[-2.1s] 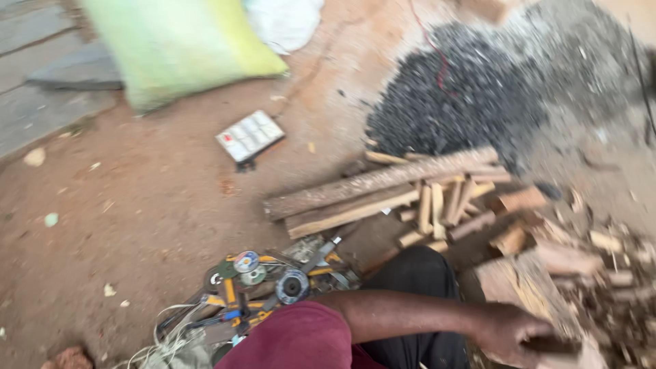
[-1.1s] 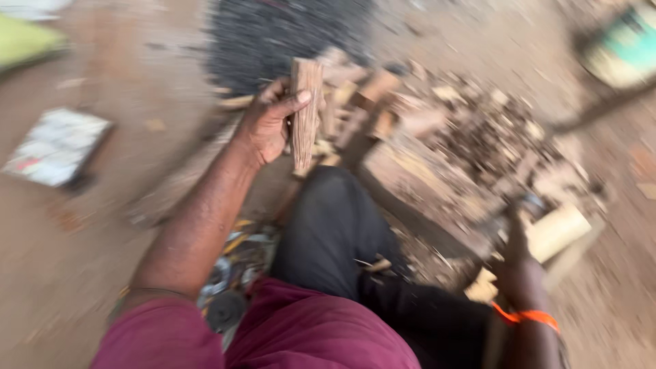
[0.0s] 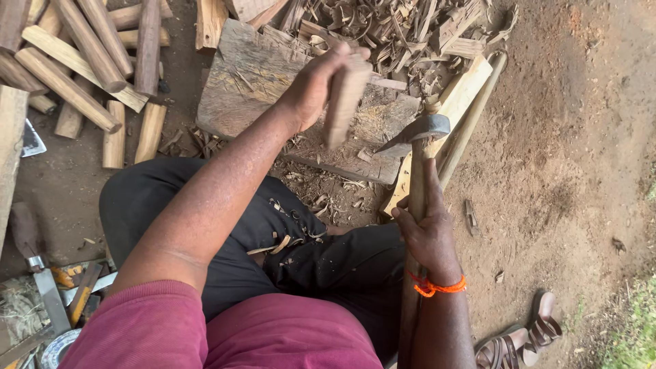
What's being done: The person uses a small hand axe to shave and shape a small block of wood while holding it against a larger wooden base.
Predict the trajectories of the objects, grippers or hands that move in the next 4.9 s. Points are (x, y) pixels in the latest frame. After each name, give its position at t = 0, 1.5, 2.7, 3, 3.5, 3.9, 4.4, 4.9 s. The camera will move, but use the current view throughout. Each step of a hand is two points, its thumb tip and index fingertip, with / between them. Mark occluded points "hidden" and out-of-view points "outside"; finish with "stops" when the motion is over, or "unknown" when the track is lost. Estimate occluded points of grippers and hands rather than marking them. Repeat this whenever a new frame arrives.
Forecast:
small brown wood block: (345, 103) (367, 115) (373, 122) (368, 127) (369, 124) (373, 125) (373, 124) (376, 118)
hand axe with wooden handle: (420, 182) (429, 178) (514, 195) (446, 170) (448, 163) (625, 204) outside (564, 189)
left hand: (345, 56)/(362, 59) (383, 68)/(390, 74) (385, 90)/(398, 103) (387, 94)/(399, 108) (387, 91)/(403, 103) (388, 93)/(402, 107) (389, 89)/(406, 104) (392, 74)/(407, 90)
right hand: (397, 211)/(433, 159) (411, 219)/(439, 157) (465, 235)/(521, 192) (435, 210)/(495, 158) (435, 210)/(481, 152) (466, 229)/(529, 169) (483, 230)/(555, 167) (477, 230)/(546, 180)

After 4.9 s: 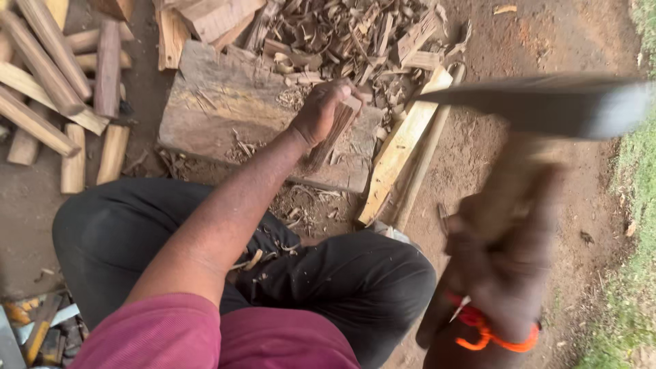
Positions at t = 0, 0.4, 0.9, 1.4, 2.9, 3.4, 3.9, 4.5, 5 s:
small brown wood block: (334, 130) (336, 127) (336, 127) (336, 125) (339, 118) (334, 115) (338, 117) (333, 129) (334, 132)
hand axe with wooden handle: (512, 184) (434, 175) (408, 176) (382, 183) (358, 187) (356, 183) (376, 195) (476, 190) (536, 194)
left hand: (343, 87)/(361, 100) (353, 86)/(364, 98) (350, 80)/(363, 97) (347, 75)/(358, 94) (342, 74)/(352, 87) (336, 66)/(351, 85) (340, 77)/(348, 85) (344, 91)/(351, 105) (347, 98)/(362, 110)
right hand: (441, 232)/(496, 179) (406, 224)/(443, 165) (403, 221)/(418, 170) (377, 223)/(390, 166) (356, 224)/(367, 167) (362, 213)/(374, 154) (370, 225)/(389, 171) (422, 231)/(483, 176) (451, 237)/(534, 192)

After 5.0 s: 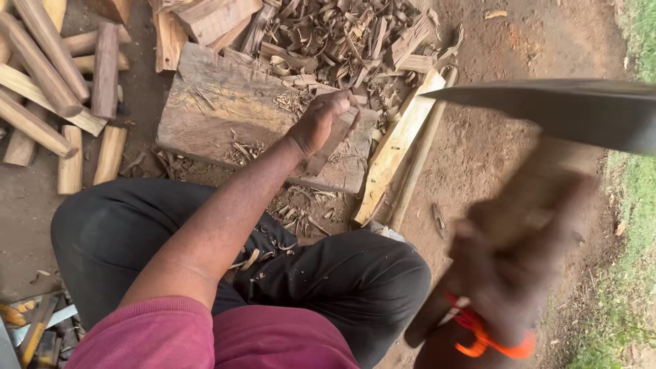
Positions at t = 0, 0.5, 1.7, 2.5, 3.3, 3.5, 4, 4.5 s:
hand axe with wooden handle: (528, 195) (536, 193) (465, 187) (404, 187) (486, 190) (416, 184) (415, 184) (380, 187)
left hand: (344, 105)/(358, 116) (348, 115)/(358, 128) (356, 115)/(370, 122) (358, 116)/(367, 126) (357, 96)/(367, 111) (359, 100)/(367, 113) (357, 92)/(364, 110) (354, 86)/(359, 103)
right hand: (448, 238)/(527, 192) (450, 235)/(525, 194) (425, 235)/(476, 176) (398, 235)/(412, 189) (433, 232)/(466, 184) (403, 225)/(414, 188) (397, 224)/(419, 169) (373, 223)/(389, 171)

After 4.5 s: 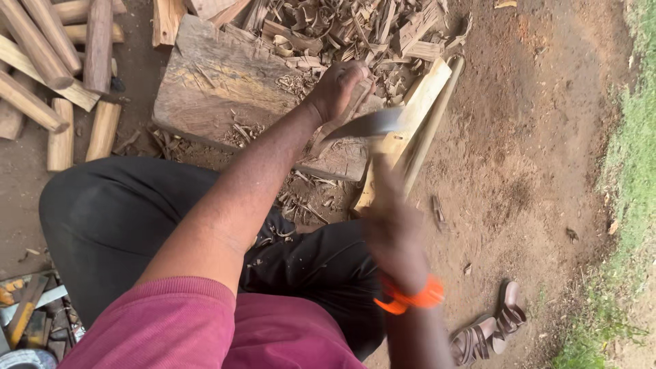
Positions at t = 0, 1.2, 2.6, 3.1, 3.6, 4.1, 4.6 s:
small brown wood block: (344, 113) (307, 113) (303, 111) (300, 116) (298, 118) (299, 112) (298, 103)
hand axe with wooden handle: (385, 174) (460, 157) (341, 166) (330, 175) (364, 144) (355, 147) (341, 152)
left hand: (362, 64)/(365, 84) (307, 69)/(313, 89) (302, 61)/(318, 76) (297, 68)/(314, 90) (299, 69)/(313, 97) (300, 70)/(317, 90) (297, 61)/(314, 84)
right hand: (375, 211)/(398, 158) (393, 206)/(437, 143) (347, 210)/(346, 152) (343, 208)/(350, 153) (361, 196)/(387, 129) (346, 191)/(373, 126) (338, 192)/(358, 127)

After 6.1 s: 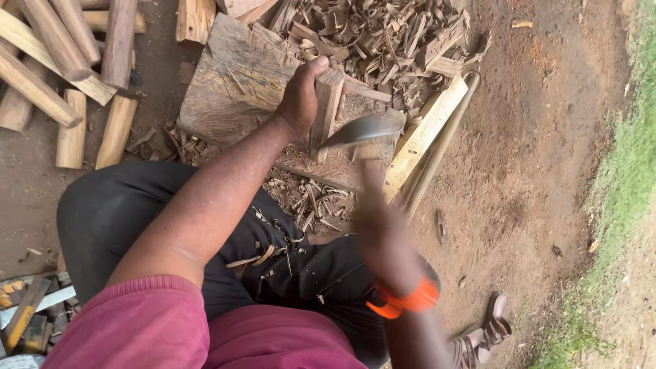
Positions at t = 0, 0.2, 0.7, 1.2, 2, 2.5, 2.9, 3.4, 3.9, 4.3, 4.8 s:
small brown wood block: (326, 113) (321, 111) (331, 120) (334, 122) (335, 132) (335, 134) (334, 130) (333, 131) (336, 131) (338, 130) (342, 116)
hand axe with wooden handle: (371, 179) (371, 192) (371, 191) (410, 186) (446, 180) (455, 179) (653, 223) (650, 226) (653, 258) (570, 198) (455, 185)
left hand: (318, 56)/(340, 73) (314, 54)/(336, 71) (346, 70)/(347, 71) (344, 70)/(359, 96) (346, 87)/(358, 108) (351, 84)/(362, 106) (352, 90)/(362, 110) (350, 92)/(359, 111) (354, 92)/(363, 110) (354, 87)/(364, 106) (355, 76)/(360, 96)
right hand: (370, 214)/(383, 167) (362, 228)/(383, 178) (362, 223)/(383, 173) (392, 224)/(419, 171) (410, 221)/(441, 169) (405, 214)/(416, 182) (453, 250)/(404, 264) (476, 216)/(542, 157) (471, 216)/(530, 158) (483, 239)/(516, 206) (413, 238)/(437, 193)

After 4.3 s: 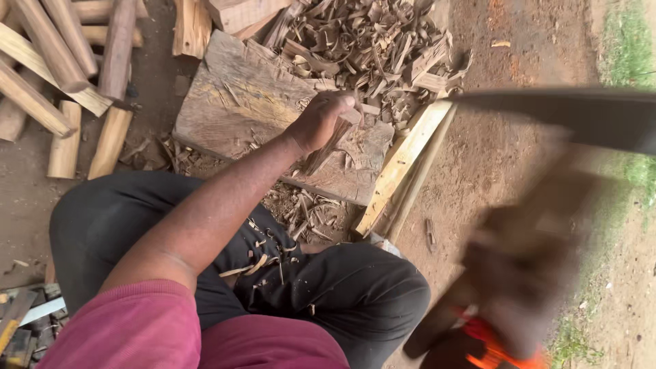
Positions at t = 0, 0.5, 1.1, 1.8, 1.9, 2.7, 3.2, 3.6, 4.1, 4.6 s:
small brown wood block: (331, 140) (335, 126) (330, 139) (328, 136) (331, 141) (325, 135) (326, 133) (326, 131) (327, 130) (316, 136)
hand axe with wooden handle: (554, 200) (446, 190) (584, 201) (379, 185) (397, 183) (513, 193) (443, 198) (452, 200) (381, 209) (383, 214)
left hand: (346, 99)/(356, 117) (347, 89)/(352, 107) (343, 96)/(352, 114) (345, 97)/(350, 115) (344, 97)/(351, 115) (340, 91)/(349, 109) (331, 88)/(344, 106) (331, 81)/(343, 97) (337, 76)/(346, 86) (315, 103)/(300, 97)
right hand: (475, 242)/(504, 209) (408, 243)/(430, 198) (420, 236)/(455, 174) (383, 220)/(398, 173) (383, 223)/(412, 168) (398, 229)/(425, 172) (394, 230)/(431, 185) (411, 237)/(469, 183) (368, 239)/(393, 191) (372, 245)/(393, 194)

